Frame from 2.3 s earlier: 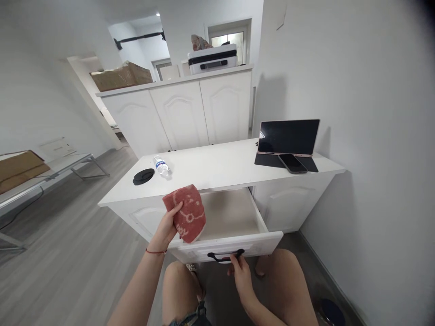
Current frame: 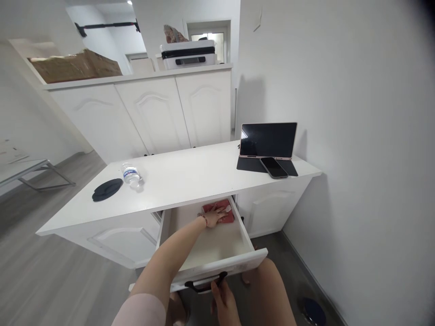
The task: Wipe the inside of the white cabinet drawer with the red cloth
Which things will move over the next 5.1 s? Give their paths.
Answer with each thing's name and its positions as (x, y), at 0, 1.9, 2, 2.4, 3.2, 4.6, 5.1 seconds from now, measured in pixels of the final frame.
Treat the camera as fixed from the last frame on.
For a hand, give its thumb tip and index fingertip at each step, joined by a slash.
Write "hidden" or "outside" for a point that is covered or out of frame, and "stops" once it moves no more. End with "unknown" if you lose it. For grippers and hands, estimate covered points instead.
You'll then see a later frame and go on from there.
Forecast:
red patterned cloth: hidden (188, 218) (187, 220) (185, 239) (201, 246) hidden (226, 233)

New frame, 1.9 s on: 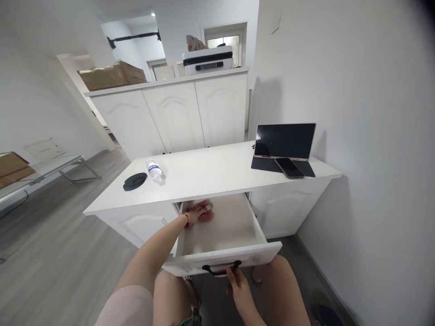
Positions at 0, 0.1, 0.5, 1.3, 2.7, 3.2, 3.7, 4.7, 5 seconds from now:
red patterned cloth: (203, 212) (202, 213) (201, 230) (216, 237) hidden (239, 227) (231, 237) (135, 308) (160, 277)
white drawer with black handle: (222, 260) (221, 261) (221, 261) (221, 260) (220, 259) (221, 260) (222, 260) (219, 247) (218, 244)
left hand: (196, 224)/(208, 213) (195, 226)/(208, 215) (194, 242)/(208, 231) (213, 254)/(230, 249) unknown

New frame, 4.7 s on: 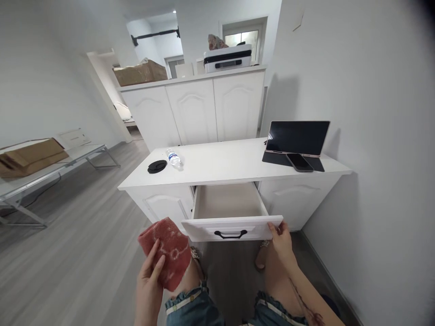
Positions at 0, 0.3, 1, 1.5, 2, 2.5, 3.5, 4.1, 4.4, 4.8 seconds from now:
red patterned cloth: (167, 251) (184, 234) (214, 207) (236, 205) (253, 204) (268, 209) (221, 219) (198, 221) (192, 222) (201, 227)
white drawer with black handle: (230, 223) (229, 220) (230, 214) stops

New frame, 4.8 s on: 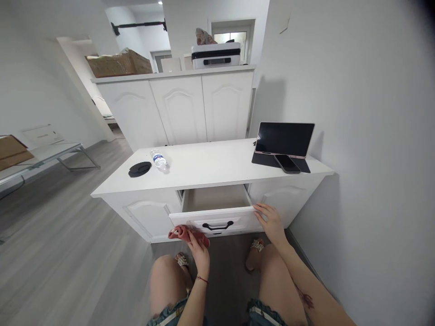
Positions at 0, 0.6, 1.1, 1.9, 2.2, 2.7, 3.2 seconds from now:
red patterned cloth: (188, 235) (209, 235) (236, 235) (251, 221) (243, 217) (221, 220) (198, 223)
left hand: (199, 239)/(188, 230) (217, 235)/(201, 229) (239, 235)/(223, 229) (243, 220)/(244, 212) (233, 221)/(236, 214) (211, 223)/(217, 219) (187, 229)/(196, 222)
right hand: (256, 212)/(253, 207) (257, 210)/(252, 206) (257, 209)/(252, 207) (261, 204)/(253, 206) (263, 203)/(254, 207) (262, 204)/(253, 206) (260, 206)/(253, 207)

